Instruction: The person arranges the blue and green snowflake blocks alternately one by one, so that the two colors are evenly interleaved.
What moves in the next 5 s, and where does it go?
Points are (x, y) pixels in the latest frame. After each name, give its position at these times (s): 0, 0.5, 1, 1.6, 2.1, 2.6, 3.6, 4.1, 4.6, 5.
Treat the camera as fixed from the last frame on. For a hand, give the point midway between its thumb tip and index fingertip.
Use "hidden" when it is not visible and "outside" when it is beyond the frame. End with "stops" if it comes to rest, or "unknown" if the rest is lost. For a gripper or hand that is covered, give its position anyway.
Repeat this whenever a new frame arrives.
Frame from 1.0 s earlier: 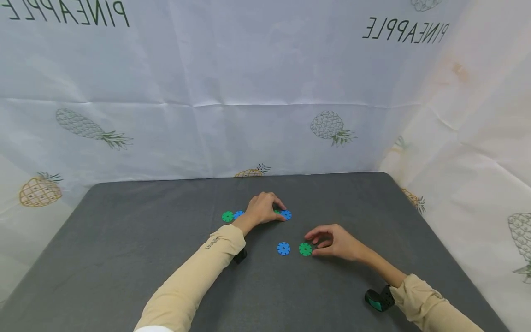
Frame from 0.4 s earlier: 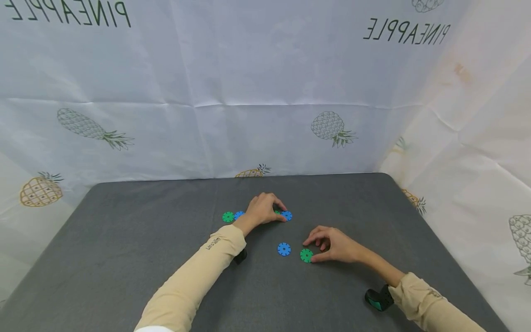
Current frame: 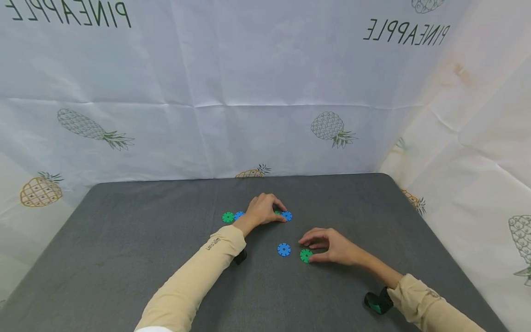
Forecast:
green snowflake block: (306, 255) (305, 268) (306, 268) (306, 268) (306, 268) (305, 269) (304, 270) (304, 268) (304, 268) (302, 264)
right hand: (305, 255) (303, 259) (307, 269) (308, 270) (307, 270) (304, 273) (303, 272) (303, 272) (304, 272) (302, 267)

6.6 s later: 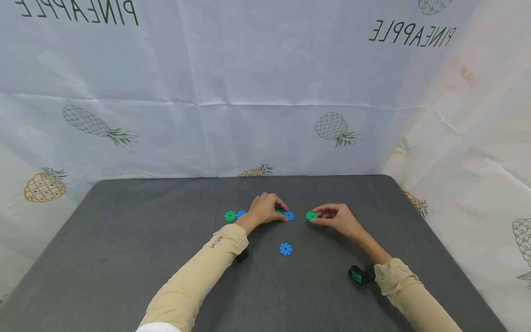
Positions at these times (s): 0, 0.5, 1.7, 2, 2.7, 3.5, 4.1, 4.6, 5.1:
green snowflake block: (312, 216) (306, 212) (300, 216) stops
blue snowflake block: (285, 249) (285, 249) (285, 249) (285, 249) (285, 249) (285, 249) (287, 249) (285, 252) (287, 262)
left hand: (289, 217) (289, 217) (289, 217) (289, 218) (292, 217) (300, 217) stops
right hand: (314, 219) (309, 214) (304, 217) (303, 218) (304, 217) (307, 230) (291, 248) (288, 250) (284, 253)

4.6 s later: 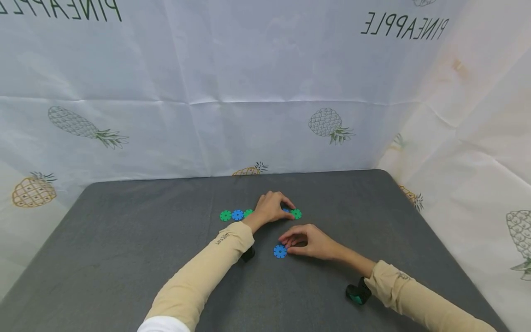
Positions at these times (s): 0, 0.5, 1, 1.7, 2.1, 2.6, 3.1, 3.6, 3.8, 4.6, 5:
blue snowflake block: (280, 251) (283, 260) (292, 275) stops
right hand: (284, 249) (280, 252) (287, 260) (299, 273) (297, 276) (295, 273) stops

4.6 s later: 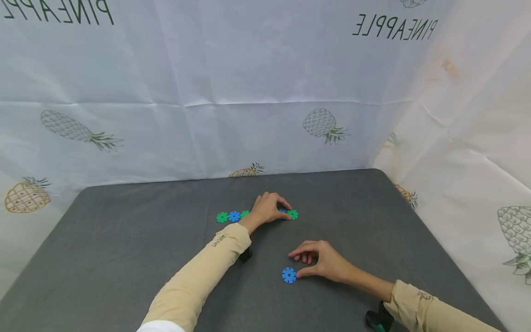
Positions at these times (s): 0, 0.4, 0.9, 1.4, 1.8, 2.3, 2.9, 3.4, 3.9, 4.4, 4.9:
blue snowflake block: (289, 275) (289, 275) (288, 275) (288, 275) (287, 275) (287, 266) (297, 243) (304, 222) (307, 212) stops
right hand: (292, 269) (292, 271) (288, 275) (287, 278) (287, 278) (289, 269) (299, 247) (306, 225) (310, 215) stops

